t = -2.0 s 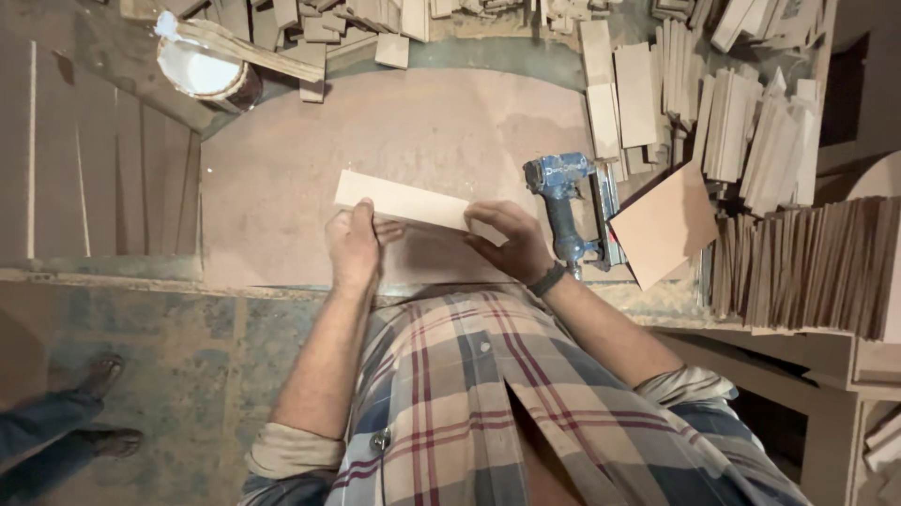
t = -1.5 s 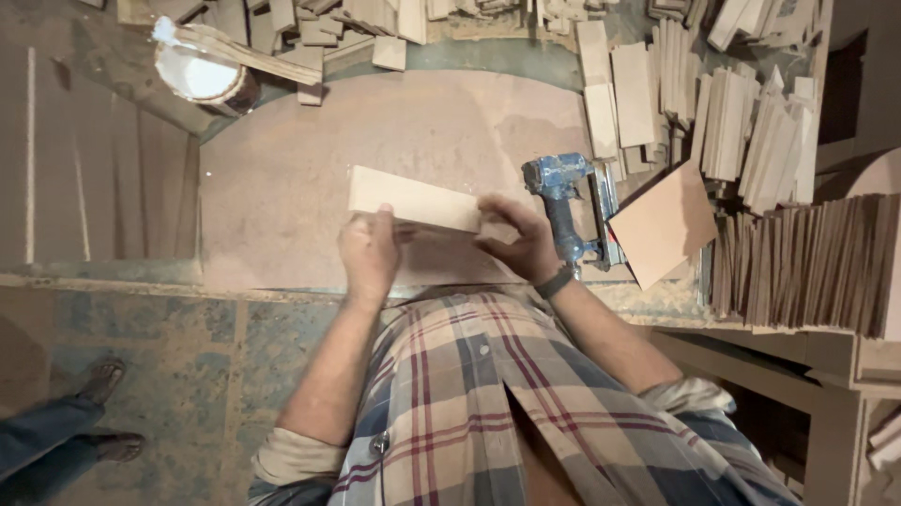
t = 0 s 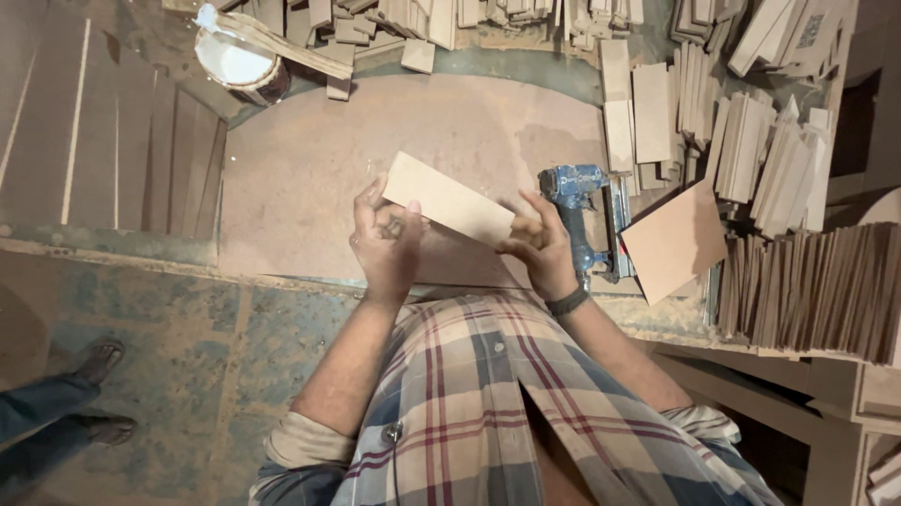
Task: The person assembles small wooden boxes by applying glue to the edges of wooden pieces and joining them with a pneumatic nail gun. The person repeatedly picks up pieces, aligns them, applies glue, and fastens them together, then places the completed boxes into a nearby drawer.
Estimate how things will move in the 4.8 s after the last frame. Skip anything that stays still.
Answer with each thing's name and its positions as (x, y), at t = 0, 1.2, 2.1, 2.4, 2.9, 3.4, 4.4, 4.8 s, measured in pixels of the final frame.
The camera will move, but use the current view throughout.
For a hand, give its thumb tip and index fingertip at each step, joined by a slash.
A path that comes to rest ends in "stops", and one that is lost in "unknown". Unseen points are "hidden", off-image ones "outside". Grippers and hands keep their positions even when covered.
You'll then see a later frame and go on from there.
grooved wooden strip: (448, 201) (258, 277) (278, 276) (286, 276) (400, 206) (434, 210) stops
grooved wooden strip: (446, 205) (253, 276) (275, 274) (282, 274) (398, 201) (432, 205) stops
wooden glue stick: (277, 45) (261, 30) (290, 57) (386, 142) (497, 215) (525, 234) (526, 209) (534, 202)
left hand: (414, 208)/(383, 177) (262, 293)/(226, 254) (302, 331)/(319, 304) (287, 290)/(295, 256) (379, 226)/(401, 204) (424, 231)/(439, 213) (423, 226)/(413, 238) (422, 229)/(428, 217)
right hand: (504, 245)/(516, 205) (295, 36)/(284, 31) (319, 55)/(307, 52) (421, 153)/(408, 142) (524, 237)/(510, 213) (555, 248)/(538, 225) (552, 242)/(524, 209) (551, 232)/(535, 203)

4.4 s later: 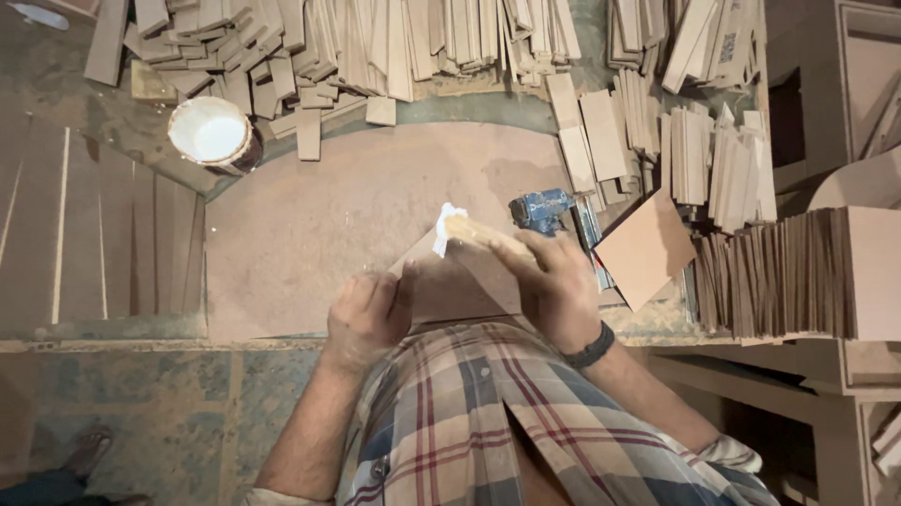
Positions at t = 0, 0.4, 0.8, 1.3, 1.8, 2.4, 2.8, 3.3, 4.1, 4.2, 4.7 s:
grooved wooden strip: (415, 259) (415, 259) (411, 260) (439, 255) (452, 258) (411, 249) (410, 250) (405, 252) (381, 260) (368, 262) (299, 301)
grooved wooden strip: (412, 254) (412, 255) (409, 256) (436, 257) (449, 260) (408, 246) (408, 247) (403, 249) (377, 256) (362, 258) (287, 297)
wooden glue stick: (500, 243) (506, 235) (501, 274) (482, 195) (472, 196) (484, 256) (485, 240) (490, 258) (490, 227) (474, 217) (237, 130)
left hand: (406, 272)/(398, 284) (405, 275)/(409, 263) (398, 280)/(403, 252) (424, 245)/(403, 210) (449, 294)/(464, 276) (401, 256)/(396, 239) (408, 260)/(397, 244) (402, 261)/(394, 245) (376, 268)/(370, 259) (361, 272)/(354, 268) (302, 311)/(290, 304)
right hand: (529, 270)/(498, 244) (527, 260)/(507, 235) (520, 285)/(509, 271) (451, 253)/(457, 208) (459, 248)/(452, 210) (500, 268)/(479, 246) (500, 255)/(484, 233) (503, 273)/(480, 254) (486, 238)/(464, 220) (471, 233)/(453, 213) (240, 121)/(238, 107)

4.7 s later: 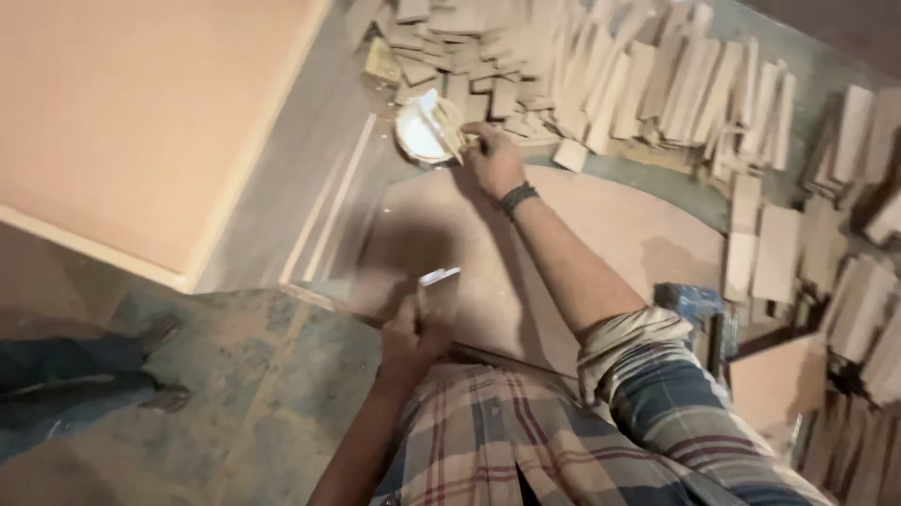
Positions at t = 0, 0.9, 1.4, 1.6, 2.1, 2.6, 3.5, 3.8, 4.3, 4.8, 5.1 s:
grooved wooden strip: (438, 305) (585, 306) (599, 312) (586, 317) (583, 327) (560, 323) (560, 322) (560, 322) (560, 323) (570, 324) (570, 324)
grooved wooden strip: (434, 299) (427, 272) (441, 277) stops
wooden glue stick: (448, 134) (454, 153) stops
thin square brown panel: (777, 385) (777, 385) (771, 373) (788, 374) (785, 344) (577, 309) stops
left hand: (440, 316)/(428, 304) (440, 271)/(424, 266) (547, 325)/(567, 281) (542, 322)/(554, 290) (536, 317)/(540, 287) (519, 305)/(498, 273) (520, 297)/(512, 289) (519, 296)/(511, 291) (520, 296)/(512, 290) (525, 291)/(524, 289) (524, 289)/(524, 293)
right hand: (466, 132)/(468, 119) (573, 337)/(589, 311) (720, 416)/(764, 380) (759, 424)/(786, 402) (744, 396)/(737, 386) (599, 327)/(601, 321) (596, 321)/(596, 311) (596, 321)/(597, 313) (596, 320)/(596, 313) stops

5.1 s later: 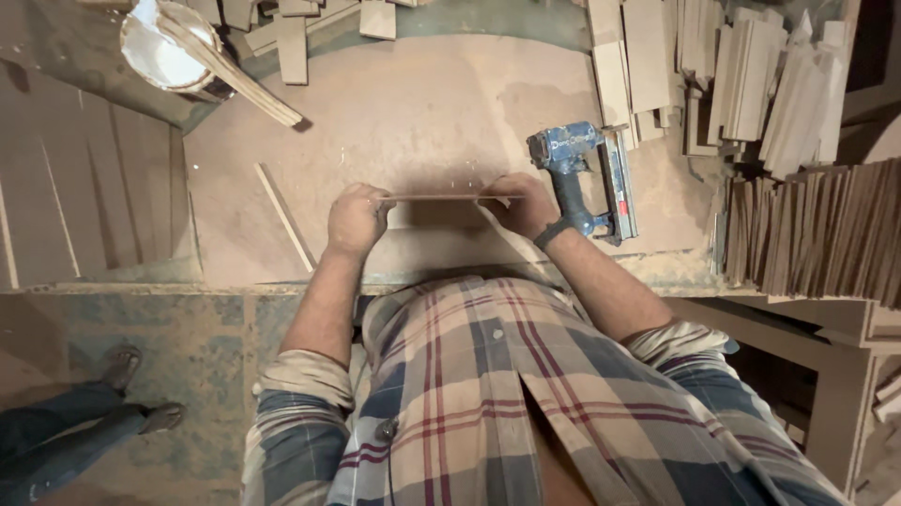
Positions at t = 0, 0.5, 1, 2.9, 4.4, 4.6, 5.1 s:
grooved wooden strip: (286, 216) (286, 216) (286, 216) (459, 168) (497, 179) (481, 191) (457, 196)
thin square brown panel: (445, 197) (448, 193) (450, 192) (463, 212) (462, 178) (443, 192) (442, 211)
left hand: (393, 196)/(395, 199) (394, 195)/(392, 195) (397, 197)/(386, 198) (451, 232)/(455, 218) (413, 178)/(410, 162) (408, 194)/(403, 181) (397, 197)/(399, 186)
right hand: (479, 201)/(479, 199) (497, 201)/(493, 185) (498, 198)/(498, 190) (481, 226)/(453, 192) (526, 203)/(496, 188) (520, 207)/(483, 200) (497, 213)/(450, 199)

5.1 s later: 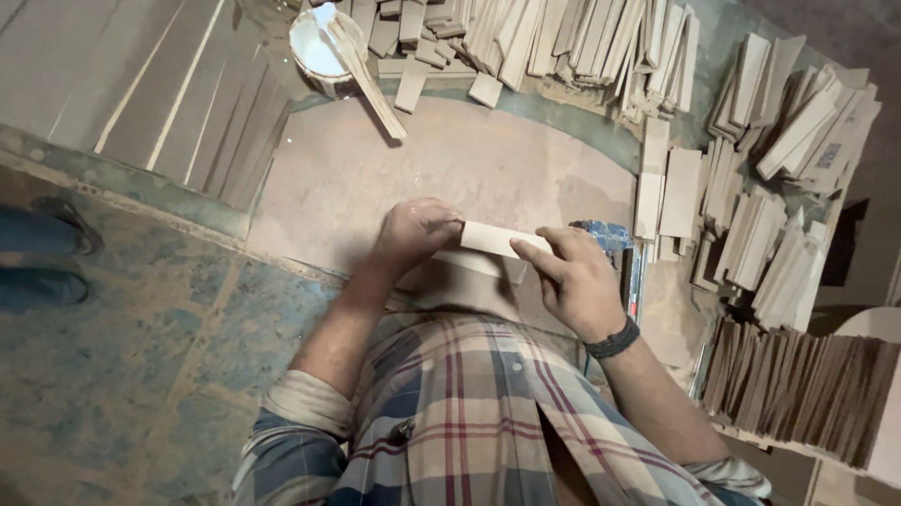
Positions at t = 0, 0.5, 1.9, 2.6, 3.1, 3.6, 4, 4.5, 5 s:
pale wooden slat: hidden hidden hidden hidden (777, 148) (777, 148) (777, 148) (741, 161) (723, 166)
left hand: (458, 227)/(462, 219) (457, 223)/(459, 217) (458, 223)/(460, 219) (427, 235)/(424, 232) (428, 249)/(419, 256) (404, 259)/(407, 267) (379, 299)/(370, 311) (361, 240)/(350, 244) (531, 92)/(516, 57)
right hand: (548, 267)/(518, 240) (539, 266)/(510, 237) (537, 265)/(513, 239) (562, 273)/(566, 246) (589, 309)/(605, 289) (651, 263)/(670, 251) (723, 183)/(768, 177) (756, 180)/(760, 185) (689, 173)/(761, 169)

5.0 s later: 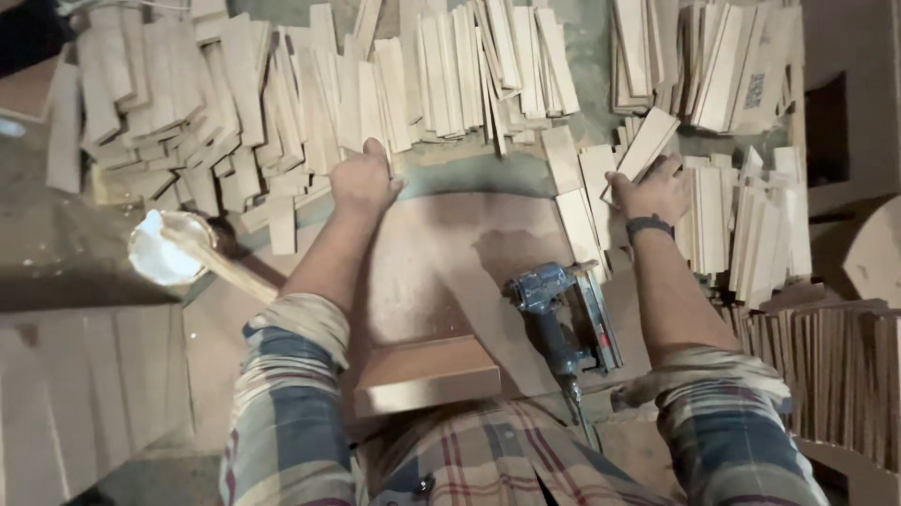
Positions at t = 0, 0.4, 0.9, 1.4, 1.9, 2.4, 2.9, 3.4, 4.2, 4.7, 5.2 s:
grooved wooden strip: (428, 391) (428, 391) (428, 391) (428, 391) (428, 391) (428, 391) (428, 391) (428, 391) (437, 360) (442, 351) (437, 344)
thin square brown panel: (422, 360) (422, 360) (422, 360) (422, 360) (422, 360) (422, 360) (422, 360) (422, 360) (444, 361) (446, 361) (435, 361)
pale wooden slat: (369, 110) (354, 119) (377, 137) (247, 389) (335, 372) (329, 363) (341, 354) (360, 360) (369, 349) (371, 350) (359, 353)
pale wooden slat: (641, 152) (647, 158) (586, 371) (576, 343) (523, 332) (520, 339) (518, 339) (520, 336) (521, 336) (521, 343) (515, 338)
left hand: (403, 174)/(372, 147) (386, 173)/(363, 166) (386, 167)/(383, 154) (313, 387)/(309, 383) (366, 369)/(359, 378) (363, 365)/(357, 366) (369, 356)/(362, 363) (378, 358)/(368, 349) (369, 355)/(372, 347) (376, 363)/(375, 341) (346, 348)/(355, 328)
right hand: (608, 171)/(681, 142) (640, 190)/(662, 175) (606, 389)/(627, 370) (552, 344)/(551, 323) (500, 349)/(518, 354) (494, 351)/(501, 352) (485, 358)/(487, 353) (487, 354)/(487, 353) (488, 360)/(483, 358) (486, 365)/(481, 359) (512, 350)/(497, 332)

